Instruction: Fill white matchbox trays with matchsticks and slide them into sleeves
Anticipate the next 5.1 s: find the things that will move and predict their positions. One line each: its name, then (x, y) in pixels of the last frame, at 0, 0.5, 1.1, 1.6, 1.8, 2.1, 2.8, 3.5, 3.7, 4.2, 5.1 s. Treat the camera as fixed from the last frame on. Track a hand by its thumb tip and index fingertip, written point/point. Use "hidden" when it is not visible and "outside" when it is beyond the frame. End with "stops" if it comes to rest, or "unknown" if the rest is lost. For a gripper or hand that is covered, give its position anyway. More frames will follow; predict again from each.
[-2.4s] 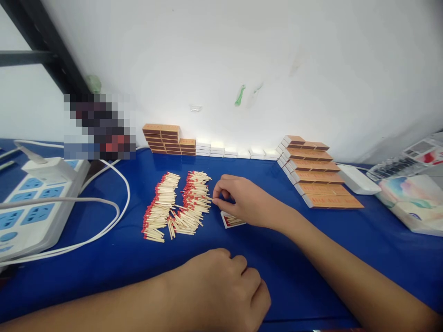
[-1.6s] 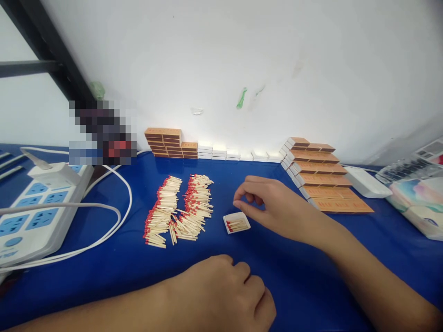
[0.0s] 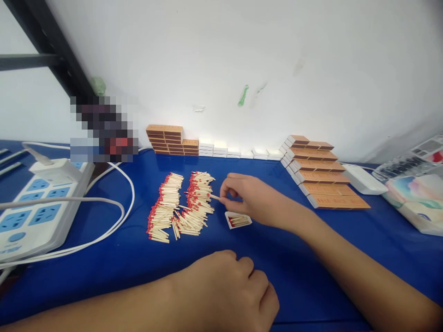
red-tipped matchstick: (215, 197) (239, 215) hidden hidden hidden hidden hidden hidden hidden hidden hidden
red-tipped matchstick: hidden hidden hidden hidden (208, 208) (218, 204) (236, 213) hidden hidden hidden hidden
red-tipped matchstick: hidden hidden hidden hidden hidden hidden hidden (206, 211) (208, 211) (241, 214) hidden
right hand: (225, 201)/(228, 204) (249, 214)/(255, 219) (239, 219)/(243, 224) (216, 208)/(217, 211) (219, 209)/(219, 213) (232, 208)/(234, 211) (242, 209)/(246, 215) (217, 212)/(218, 216) (218, 212)/(221, 216) (255, 217)/(257, 218) (215, 214)/(217, 218)

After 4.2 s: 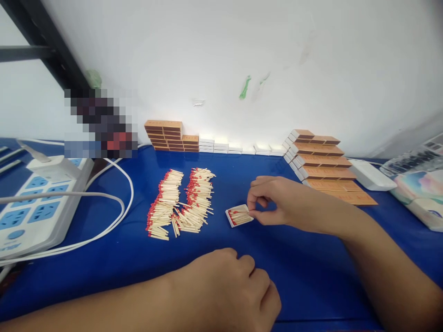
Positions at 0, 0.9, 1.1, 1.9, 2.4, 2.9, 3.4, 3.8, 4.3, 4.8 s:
red-tipped matchstick: hidden hidden (206, 209) (208, 209) (238, 213) hidden hidden hidden hidden hidden
red-tipped matchstick: hidden hidden hidden hidden hidden hidden (204, 204) (213, 203) (244, 213) hidden
right hand: (256, 214)/(258, 215) (215, 211)/(217, 215) (215, 210)/(218, 215) (214, 211)/(220, 214) (249, 215)/(254, 218) (216, 204)/(218, 205) (213, 206)/(216, 211) (224, 208)/(229, 211) (258, 213)/(263, 216) (240, 199)/(240, 205)

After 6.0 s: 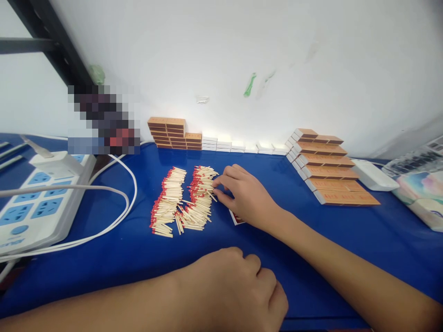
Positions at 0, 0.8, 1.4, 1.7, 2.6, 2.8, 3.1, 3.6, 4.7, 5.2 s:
red-tipped matchstick: hidden (213, 183) (237, 189) (240, 194) (251, 198) (246, 209) (244, 212) hidden hidden hidden
red-tipped matchstick: hidden (213, 182) (237, 188) (240, 191) (250, 194) (237, 187) (240, 189) (249, 196) (220, 187) hidden
left hand: (263, 291)/(262, 290) (264, 290)/(262, 289) (265, 290)/(264, 286) (271, 254)/(266, 254) (238, 196)/(237, 198) (236, 188)/(232, 191) (239, 190)/(234, 192) (250, 196)/(247, 197) (213, 155)/(216, 140) (209, 153)/(217, 143)
right hand: (216, 188)/(215, 190) (224, 183)/(223, 188) (248, 190)/(248, 194) (249, 193)/(252, 198) (260, 203)/(259, 205) (259, 208)/(258, 212) (261, 214)/(258, 220) (246, 204)/(242, 200) (227, 193)/(226, 196) (222, 197)/(220, 201)

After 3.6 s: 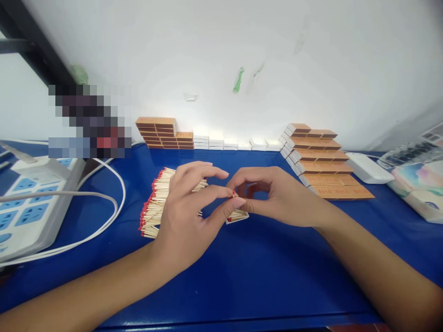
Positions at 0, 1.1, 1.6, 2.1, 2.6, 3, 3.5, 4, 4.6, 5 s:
white matchbox tray: (236, 214) (236, 214) (236, 214) (236, 214) (236, 214) (236, 214) (237, 207) (238, 205) (256, 240) (255, 244)
red-tipped matchstick: (235, 196) (209, 187) hidden hidden hidden hidden hidden hidden hidden hidden
red-tipped matchstick: hidden hidden (205, 195) (206, 196) (223, 189) (241, 202) (237, 206) hidden hidden hidden
left hand: (236, 196)/(233, 196) (188, 156)/(193, 140) (181, 154)/(193, 143) (187, 157)/(198, 143) (220, 179)/(214, 163) (243, 227)/(219, 210) (226, 213)/(220, 208) (227, 213)/(216, 210) (243, 250)/(234, 242) (246, 252)/(234, 244)
right hand: (233, 203)/(230, 200) (217, 192)/(216, 196) (213, 197)/(211, 200) (213, 198)/(214, 202) (229, 191)/(230, 194) (250, 204)/(251, 207) (251, 207)/(252, 212) (246, 202)/(245, 206) (208, 190)/(204, 186) (203, 188)/(206, 192)

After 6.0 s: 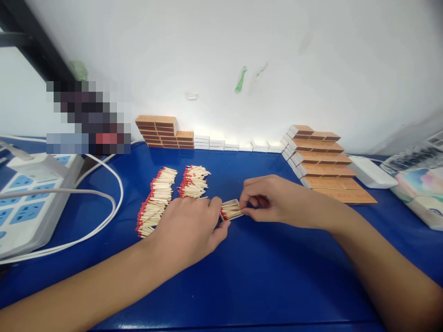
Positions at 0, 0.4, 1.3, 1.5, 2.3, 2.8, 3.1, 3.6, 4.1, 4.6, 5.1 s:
white matchbox tray: (231, 209) (252, 243) (253, 244) (238, 218) (231, 207) (259, 261) (256, 252) (229, 205) (226, 201) (227, 204) (231, 209)
red-tipped matchstick: hidden hidden (204, 196) (230, 180) (229, 200) hidden hidden hidden hidden hidden hidden
pair of red-tipped matchsticks: hidden hidden hidden hidden hidden hidden (201, 187) (228, 182) (226, 198) (225, 200) hidden
left hand: (222, 218)/(211, 216) (240, 255)/(227, 245) (241, 255)/(228, 246) (227, 227)/(216, 221) (223, 216)/(213, 210) (247, 273)/(232, 257) (242, 265)/(229, 251) (221, 212)/(213, 207) (220, 207)/(210, 203) (220, 211)/(211, 205) (223, 216)/(214, 208)
right hand: (248, 212)/(249, 217) (224, 192)/(225, 194) (216, 195)/(218, 198) (237, 184)/(239, 188) (238, 196)/(240, 200) (209, 190)/(209, 187) (208, 188)/(210, 191) (235, 185)/(238, 188) (236, 199)/(237, 201) (235, 200)/(234, 200) (232, 193)/(233, 196)

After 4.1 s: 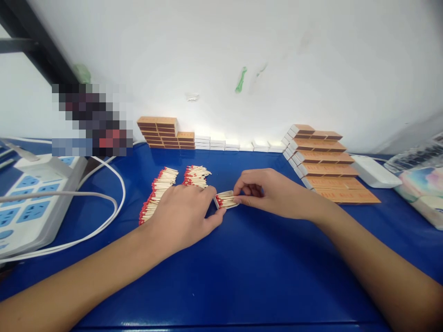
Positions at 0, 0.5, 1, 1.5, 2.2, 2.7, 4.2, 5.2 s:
white matchbox tray: (227, 200) (228, 203) (232, 208) (244, 228) (239, 218) (238, 216) (236, 212) (256, 246)
red-tipped matchstick: hidden hidden hidden (204, 172) (231, 180) (244, 186) hidden hidden
red-tipped matchstick: hidden hidden hidden hidden (230, 182) (247, 193) hidden hidden
red-tipped matchstick: hidden hidden hidden hidden (229, 184) (248, 196) (243, 201) hidden
left hand: (220, 206)/(211, 202) (220, 210)/(212, 204) (224, 215)/(215, 207) (233, 235)/(223, 228) (230, 226)/(218, 219) (229, 223)/(218, 215) (226, 219)/(217, 212) (242, 255)/(230, 246)
right hand: (237, 198)/(238, 200) (236, 199)/(234, 199) (233, 192)/(233, 195) (213, 175)/(211, 172) (240, 181)/(240, 185) (254, 186)/(257, 191) (252, 200)/(254, 201) (212, 189)/(214, 189)

